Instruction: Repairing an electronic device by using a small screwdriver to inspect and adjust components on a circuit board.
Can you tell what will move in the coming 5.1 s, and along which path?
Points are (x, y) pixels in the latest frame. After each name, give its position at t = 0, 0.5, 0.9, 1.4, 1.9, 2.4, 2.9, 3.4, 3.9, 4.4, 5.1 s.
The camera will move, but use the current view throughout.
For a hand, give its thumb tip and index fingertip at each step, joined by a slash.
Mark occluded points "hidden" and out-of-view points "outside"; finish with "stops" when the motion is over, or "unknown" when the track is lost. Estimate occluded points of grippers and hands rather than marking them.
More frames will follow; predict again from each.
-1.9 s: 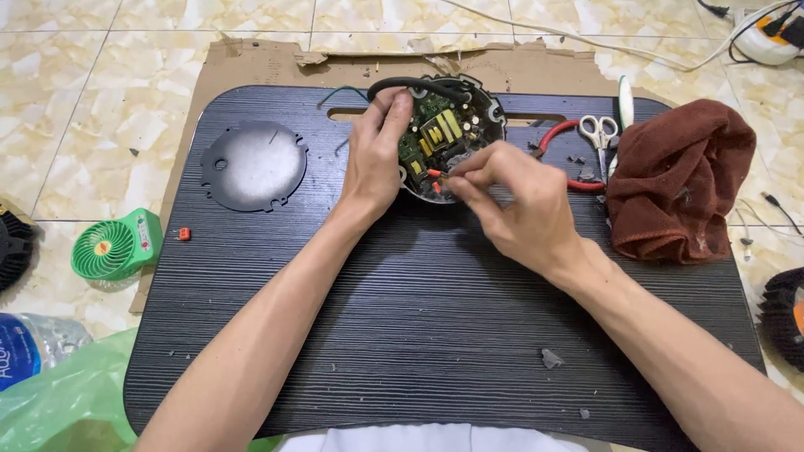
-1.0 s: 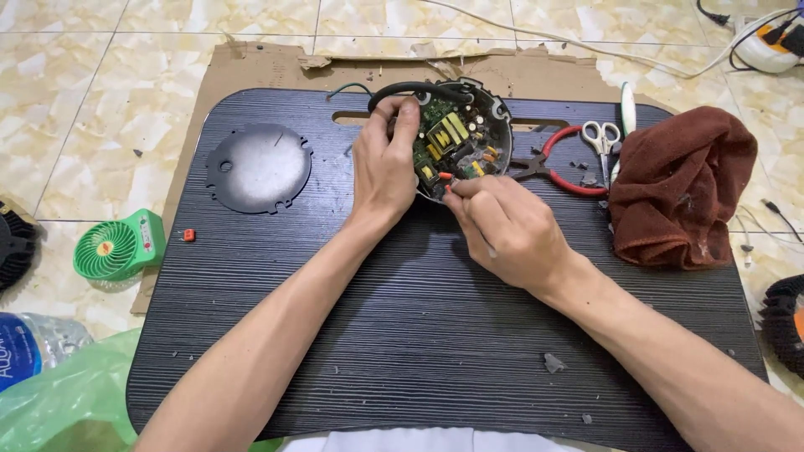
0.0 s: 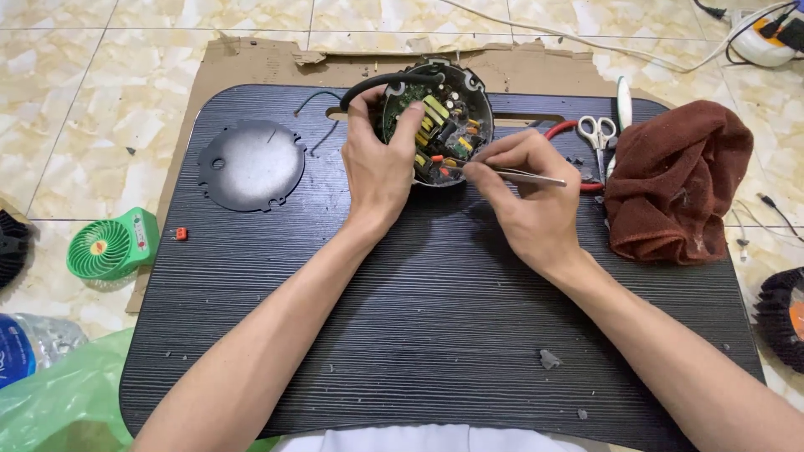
metal tweezers: (507, 173) (509, 177) (502, 174) (504, 173) (510, 173) (527, 152) (516, 163) (485, 180) (513, 139) (503, 156) (521, 144)
left hand: (419, 104)/(392, 94) (414, 104)/(401, 88) (417, 99)/(409, 89) (421, 109)/(373, 85) (425, 112)/(377, 73) (421, 116)/(386, 77) (429, 117)/(413, 95) (432, 113)/(386, 96) stops
right hand: (466, 164)/(491, 168) (475, 178)/(485, 169) (476, 180)/(481, 165) (480, 172)/(481, 160) (483, 172)/(488, 157) (507, 151)/(518, 137) (483, 156)/(493, 146) (462, 158)/(464, 161) (476, 136)/(481, 127) (464, 142)/(469, 140) (487, 139)/(495, 124)

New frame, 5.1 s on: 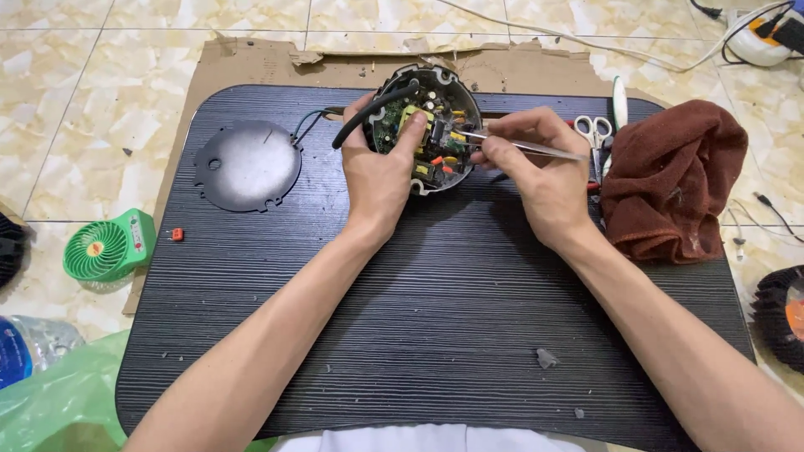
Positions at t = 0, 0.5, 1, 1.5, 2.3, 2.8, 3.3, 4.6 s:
metal tweezers: (519, 144) (515, 159) (485, 163) (482, 174) (482, 169) (482, 167) (486, 157) (488, 149)
right hand: (485, 139)/(492, 124) (556, 161)/(478, 129) (478, 178)/(476, 158) (474, 178)/(478, 168) (473, 173)/(481, 165) (469, 173)/(480, 166) (483, 161)/(484, 160) (485, 153)/(487, 151)

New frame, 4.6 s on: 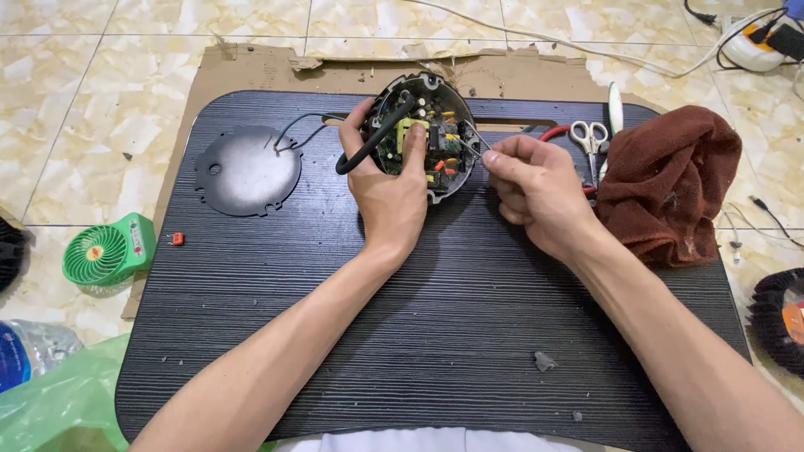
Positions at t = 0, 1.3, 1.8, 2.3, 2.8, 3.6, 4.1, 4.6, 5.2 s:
metal tweezers: (487, 152) (491, 158) (487, 160) (487, 163) (489, 156) (488, 154) (484, 157) (488, 148) (505, 163)
left hand: (424, 128)/(371, 102) (433, 130)/(397, 84) (432, 127)/(396, 85) (430, 128)/(391, 87) (430, 129)/(393, 87) (436, 130)/(395, 85) (431, 127)/(390, 88) (430, 123)/(384, 88) (428, 127)/(385, 83)
right hand: (485, 155)/(486, 154) (492, 165)/(494, 170) (485, 170)/(491, 170) (489, 169)/(494, 174) (492, 162)/(497, 168) (485, 166)/(490, 163) (477, 163)/(488, 166) (486, 156)/(494, 160) (504, 159)/(509, 164)

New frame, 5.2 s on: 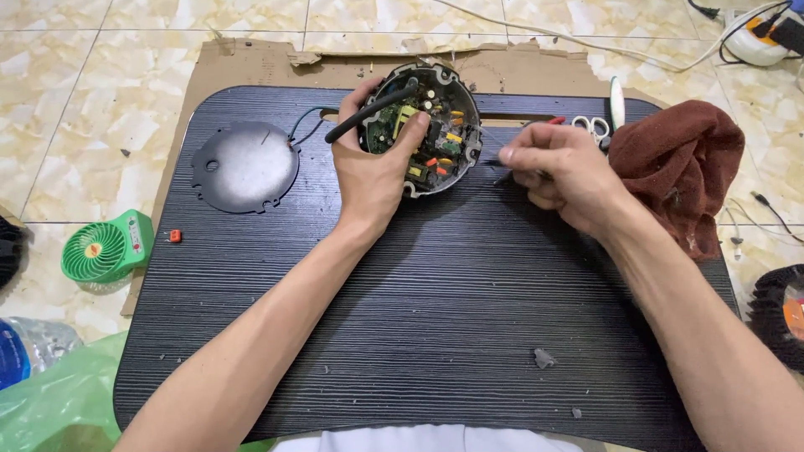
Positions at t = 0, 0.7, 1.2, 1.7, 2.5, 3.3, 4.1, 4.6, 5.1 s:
metal tweezers: (505, 159) (494, 155) (499, 153) (496, 153) (486, 159) (498, 154) (488, 155) (491, 151) (501, 147)
right hand: (505, 156)/(509, 161) (496, 160)/(506, 167) (501, 161)/(509, 166) (492, 160)/(504, 165) (483, 165)/(495, 172) (495, 161)/(509, 167) (486, 165)/(497, 170) (486, 160)/(496, 166) (492, 156)/(501, 157)

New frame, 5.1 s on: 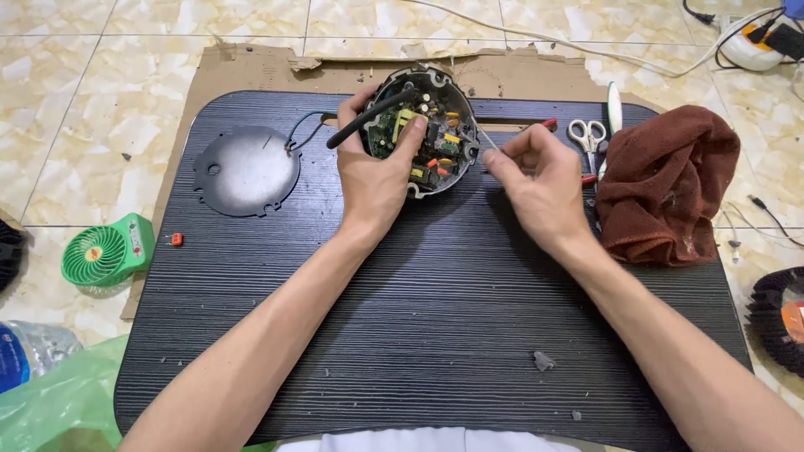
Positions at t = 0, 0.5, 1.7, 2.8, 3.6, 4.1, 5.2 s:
metal tweezers: (498, 149) (492, 146) (480, 161) (478, 158) (485, 163) (485, 161) (483, 168)
left hand: (425, 124)/(381, 89) (426, 125)/(379, 88) (424, 148)/(369, 116) (427, 129)/(372, 116) (439, 137)/(382, 104) (424, 134)/(386, 88) (431, 130)/(378, 94)
right hand: (488, 158)/(497, 159) (487, 153)/(496, 157) (469, 171)/(480, 163) (478, 169)/(483, 168) (484, 173)/(492, 173) (481, 175)/(493, 176) (473, 177)/(484, 176)

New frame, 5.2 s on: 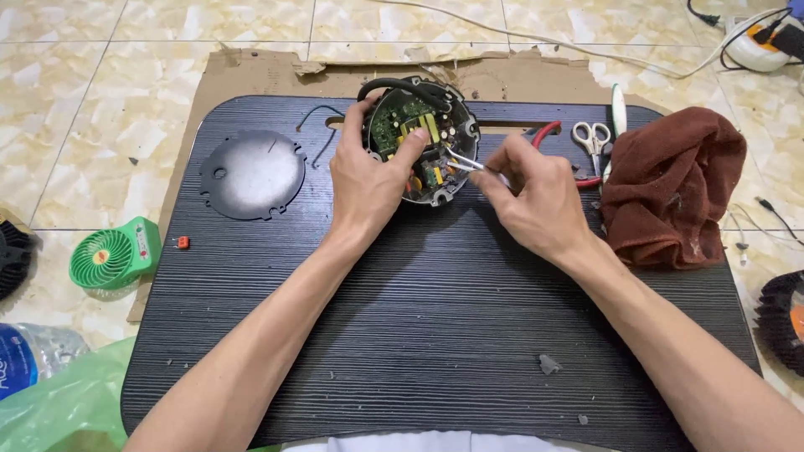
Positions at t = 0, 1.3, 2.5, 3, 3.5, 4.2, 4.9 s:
metal tweezers: (484, 169) (473, 169) (476, 164) (476, 167) (470, 160) (474, 152) (467, 162)
left hand: (430, 133)/(378, 97) (415, 131)/(373, 111) (425, 135)/(372, 115) (430, 136)/(381, 112) (428, 138)/(385, 106) (428, 137)/(379, 113) (425, 140)/(377, 111)
right hand: (474, 179)/(485, 177) (466, 174)/(479, 183) (475, 170)/(484, 178) (478, 172)/(491, 181) (468, 165)/(478, 175) (476, 154)/(483, 167) (473, 165)/(480, 189)

